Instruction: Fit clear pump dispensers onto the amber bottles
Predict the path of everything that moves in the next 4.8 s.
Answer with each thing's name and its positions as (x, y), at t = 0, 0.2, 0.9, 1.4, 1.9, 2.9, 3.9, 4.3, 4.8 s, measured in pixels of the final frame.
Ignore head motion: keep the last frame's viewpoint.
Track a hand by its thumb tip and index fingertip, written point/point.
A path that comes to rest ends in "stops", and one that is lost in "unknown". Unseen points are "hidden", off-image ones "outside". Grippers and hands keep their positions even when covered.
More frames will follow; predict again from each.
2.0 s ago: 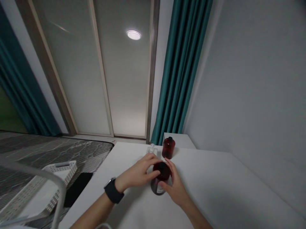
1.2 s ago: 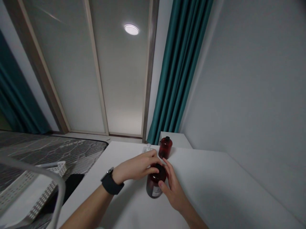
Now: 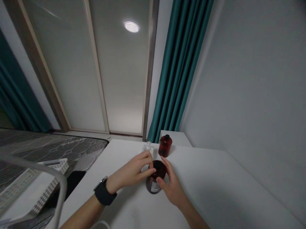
amber bottle with white label: (156, 177) (155, 177) (156, 177) (156, 177) (156, 178) (153, 175) (167, 163) stops
small black bottle cap: (157, 168) (157, 167) (158, 166) (158, 166) (159, 166) hidden (150, 175) (149, 174) (151, 178)
left hand: (156, 169)/(152, 172) (146, 173)/(153, 169) (146, 180)/(155, 174) (146, 180)/(155, 173) (146, 181)/(155, 174) (149, 182)/(150, 173) (147, 178)/(148, 171) (146, 177)/(147, 170) (134, 164)/(132, 150)
right hand: (157, 177)/(162, 159) (166, 172)/(165, 159) (165, 173)/(163, 160) (164, 171)/(160, 161) (162, 170)/(159, 160) (153, 183)/(148, 180) (166, 158)/(172, 147) (164, 175)/(161, 169) (153, 183)/(149, 176)

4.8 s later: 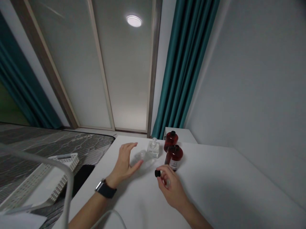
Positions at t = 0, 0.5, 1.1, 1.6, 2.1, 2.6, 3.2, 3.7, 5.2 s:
clear square bottle: (138, 160) (141, 163) (153, 176) (151, 177) (152, 175) (152, 176) (152, 174) (151, 174) (143, 164)
clear pump dispenser: (143, 154) (151, 160) (162, 174) (161, 176) (163, 174) (165, 174) (165, 172) (167, 172) (172, 170)
left hand: (140, 159)/(138, 145) (141, 170)/(142, 155) (151, 181)/(157, 164) (149, 182)/(156, 163) (150, 182)/(157, 163) (152, 184)/(156, 163) (151, 183)/(156, 162) (150, 182)/(155, 161) (145, 168)/(145, 151)
right hand: (159, 177)/(156, 171) (159, 178)/(152, 170) (162, 175)/(160, 173) (160, 185)/(158, 176) (163, 180)/(161, 169) (166, 179)/(166, 163) (166, 176)/(164, 166) (165, 174)/(168, 158) (170, 170)/(170, 169)

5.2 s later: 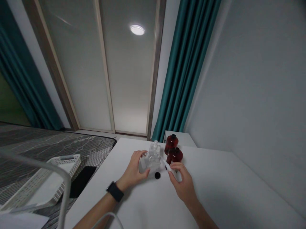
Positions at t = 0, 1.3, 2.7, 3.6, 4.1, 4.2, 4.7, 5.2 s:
small black bottle cap: (157, 176) (157, 176) (157, 176) (157, 176) (157, 176) (156, 175) (159, 166) (159, 162)
clear square bottle: (148, 163) (148, 168) (149, 167) (146, 168) (141, 162) stops
clear pump dispenser: (173, 171) (190, 181) (188, 179) (187, 177) stops
left hand: (147, 168)/(148, 153) (146, 172)/(147, 158) (148, 172)/(148, 158) (144, 172)/(143, 156) (140, 166)/(138, 153) stops
right hand: (171, 171)/(171, 170) (192, 185)/(187, 179) (187, 181)/(184, 170) (174, 155)/(179, 148) (159, 177)/(152, 176) (160, 176)/(154, 174) (160, 174)/(155, 170) (158, 173)/(154, 166)

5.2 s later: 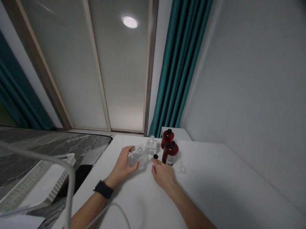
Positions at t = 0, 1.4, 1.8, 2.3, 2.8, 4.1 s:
amber bottle with white label: (170, 153) (168, 154) (168, 155) (164, 163) (160, 167) (167, 174)
clear square bottle: (137, 156) (146, 163) (147, 164) (146, 165) (144, 167) (149, 172)
left hand: (137, 161)/(135, 148) (140, 169)/(141, 151) (140, 171)/(143, 153) (146, 172)/(144, 155) (147, 177)/(143, 157) (149, 184)/(147, 163)
right hand: (155, 166)/(151, 161) (165, 155)/(175, 142) (163, 155)/(173, 143) (161, 167)/(164, 150) (154, 170)/(161, 153) (164, 184)/(163, 162)

